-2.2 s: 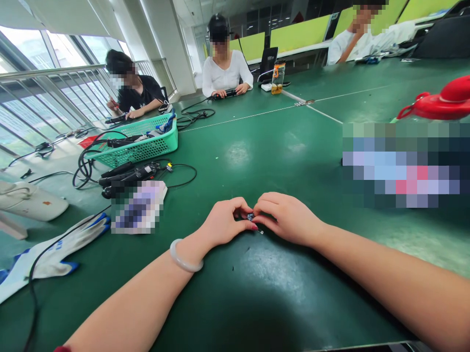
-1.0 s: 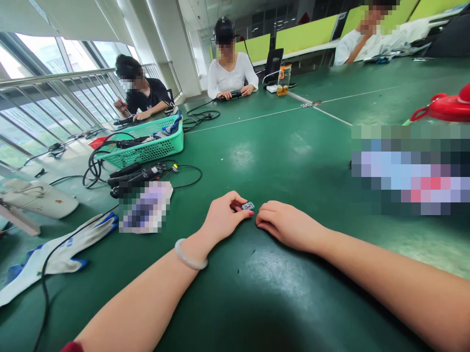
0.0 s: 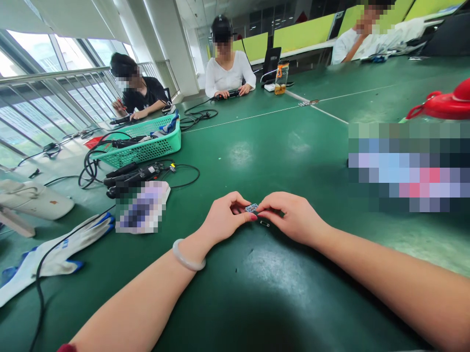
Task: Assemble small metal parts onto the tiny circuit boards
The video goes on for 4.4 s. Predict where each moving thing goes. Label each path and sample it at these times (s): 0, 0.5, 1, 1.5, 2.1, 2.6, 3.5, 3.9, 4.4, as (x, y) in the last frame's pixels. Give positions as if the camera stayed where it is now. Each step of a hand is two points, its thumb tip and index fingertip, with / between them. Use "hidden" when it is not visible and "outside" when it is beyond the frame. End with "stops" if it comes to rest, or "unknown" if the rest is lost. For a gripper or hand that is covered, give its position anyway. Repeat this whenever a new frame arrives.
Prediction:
small metal part: hidden hidden hidden hidden (266, 226) (266, 220) (268, 212) hidden hidden
right hand: (261, 211)/(258, 214) (263, 210)/(258, 214) (267, 213)/(258, 217) (263, 215)/(254, 215) (266, 228)/(266, 221) (270, 214)/(271, 223) (276, 209)/(273, 212) (266, 210)/(263, 216) (263, 212)/(258, 211)

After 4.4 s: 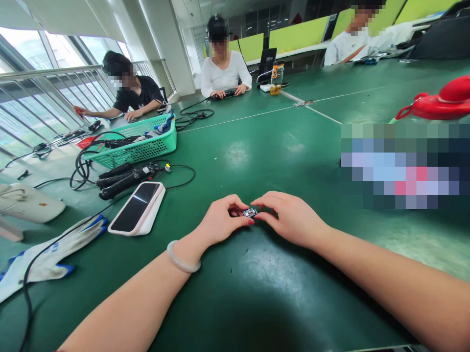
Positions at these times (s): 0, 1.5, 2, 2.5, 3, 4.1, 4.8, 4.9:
tiny blue circuit board: hidden hidden hidden (235, 198) (239, 203) (250, 209) stops
right hand: (258, 212)/(253, 210) (268, 191)/(269, 198) (264, 196)/(266, 203) (254, 218)/(250, 207) (255, 213)/(256, 212) (256, 207)/(253, 211) stops

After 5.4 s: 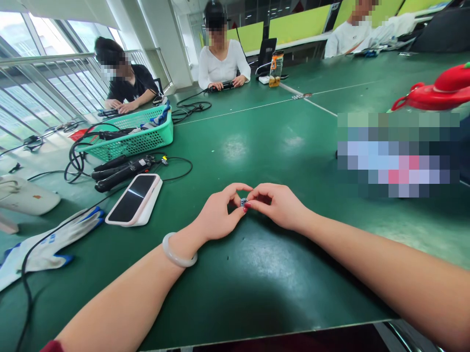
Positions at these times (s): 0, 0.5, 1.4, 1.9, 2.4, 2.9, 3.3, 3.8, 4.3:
tiny blue circuit board: (243, 202) (240, 196) (240, 202) (246, 202) (242, 199) (242, 202) (243, 205) (243, 204) (235, 196)
left hand: (245, 208)/(251, 191) (243, 200)/(246, 192) (248, 208)/(242, 199) (250, 208)/(244, 199) (247, 206)/(240, 197) (247, 210)/(241, 201) (253, 215)/(242, 205) (251, 213)/(241, 203) (239, 200)/(232, 194)
right hand: (248, 203)/(248, 205) (256, 199)/(255, 204) (251, 201)/(247, 204) (255, 205)/(255, 210) (261, 208)/(261, 212) (255, 205)/(257, 210) (252, 204)/(249, 209) (253, 204)/(251, 207) (242, 214)/(243, 216)

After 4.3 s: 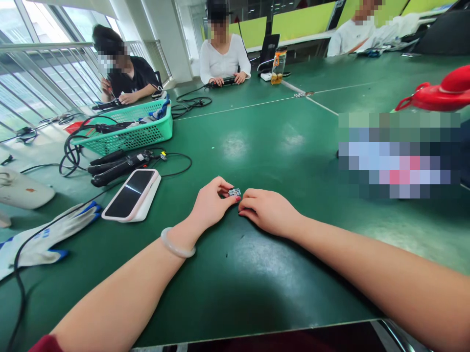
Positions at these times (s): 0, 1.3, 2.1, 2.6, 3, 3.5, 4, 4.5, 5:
tiny blue circuit board: (234, 193) (243, 196) (246, 200) (245, 201) (245, 203) (245, 199) (241, 195) hidden hidden
left hand: (239, 197)/(232, 191) (251, 203)/(238, 195) (251, 211)/(240, 200) (251, 212)/(241, 200) (254, 213)/(240, 203) (251, 209)/(239, 198) (247, 200)/(249, 191) (180, 181)/(188, 179) (181, 182)/(185, 179)
right hand: (241, 212)/(242, 213) (258, 200)/(253, 195) (261, 206)/(260, 208) (264, 197)/(264, 203) (255, 197)/(252, 203) (253, 199)/(250, 196) (243, 204)/(250, 201) (257, 186)/(261, 191) (257, 187)/(260, 193)

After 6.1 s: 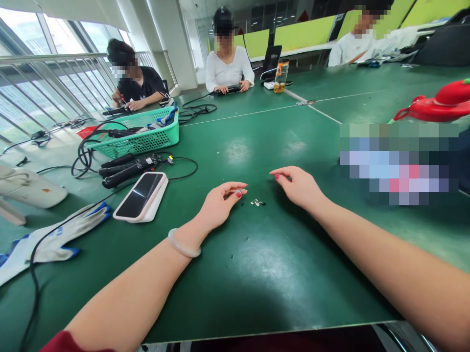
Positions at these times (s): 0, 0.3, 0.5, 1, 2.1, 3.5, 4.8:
tiny blue circuit board: (239, 192) (244, 197) (243, 195) (242, 194) (251, 198) (251, 202) (248, 202)
left hand: (241, 192)/(246, 186) (250, 198)/(252, 190) (250, 198)/(252, 189) (247, 194)/(251, 190) (252, 205)/(257, 190) (253, 208)/(259, 189) (252, 208)/(250, 199)
right hand: (277, 176)/(270, 176) (271, 174)/(261, 178) (262, 191)/(255, 188) (260, 198)/(257, 202) (256, 199)/(252, 181) (257, 201)/(249, 183) (259, 200)/(254, 205)

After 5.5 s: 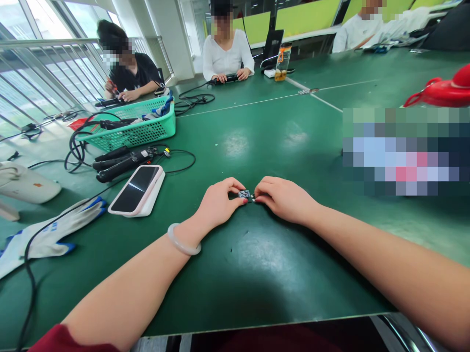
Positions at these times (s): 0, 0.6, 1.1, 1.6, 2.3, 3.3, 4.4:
right hand: (258, 196)/(258, 200) (257, 193)/(254, 199) (256, 193)/(257, 195) (253, 195)/(252, 198) (255, 190)/(255, 192) (256, 194)/(256, 199) (257, 191)/(252, 190)

